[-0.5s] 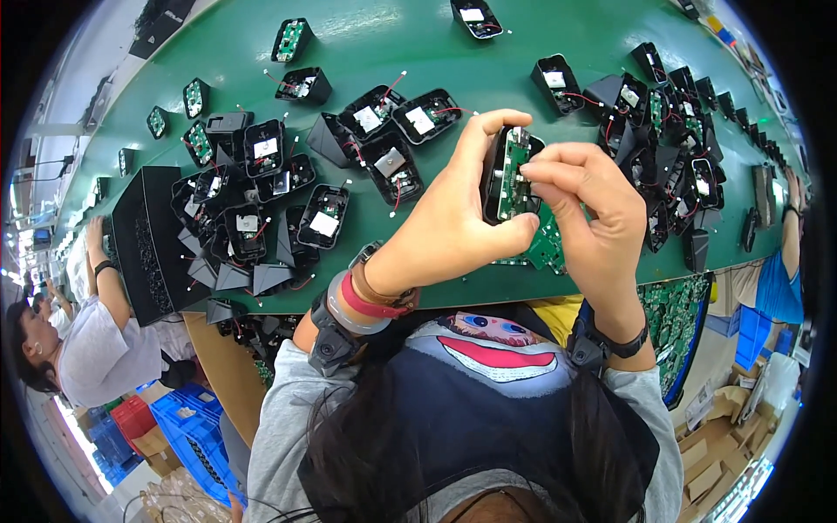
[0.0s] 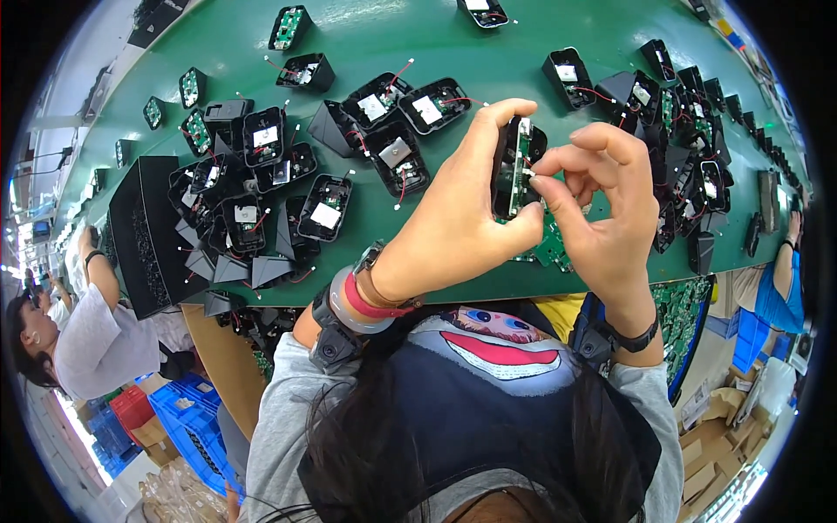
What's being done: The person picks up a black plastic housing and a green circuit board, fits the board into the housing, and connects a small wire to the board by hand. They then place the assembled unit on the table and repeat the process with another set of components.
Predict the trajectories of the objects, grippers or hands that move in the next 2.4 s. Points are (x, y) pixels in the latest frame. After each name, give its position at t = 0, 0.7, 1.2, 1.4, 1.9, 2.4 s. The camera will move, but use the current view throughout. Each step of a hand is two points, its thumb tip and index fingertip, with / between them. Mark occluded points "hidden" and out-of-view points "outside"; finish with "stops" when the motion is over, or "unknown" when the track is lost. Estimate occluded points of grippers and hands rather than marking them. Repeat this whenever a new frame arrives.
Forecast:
black plastic housing: (510, 167) (523, 181) (529, 182) (525, 178) (534, 187) (534, 195)
green circuit board: (521, 166) (533, 179) (539, 182) (535, 175) (549, 192) (546, 202)
left hand: (529, 214)/(528, 110) (537, 219)/(550, 125) (548, 225)/(551, 126) (547, 218)/(542, 116) (569, 244)/(548, 122) (567, 269)/(556, 144)
right hand: (547, 178)/(574, 134) (542, 196)/(551, 137) (547, 195)/(545, 137) (543, 185)/(541, 128) (562, 209)/(573, 159) (560, 199)/(557, 169)

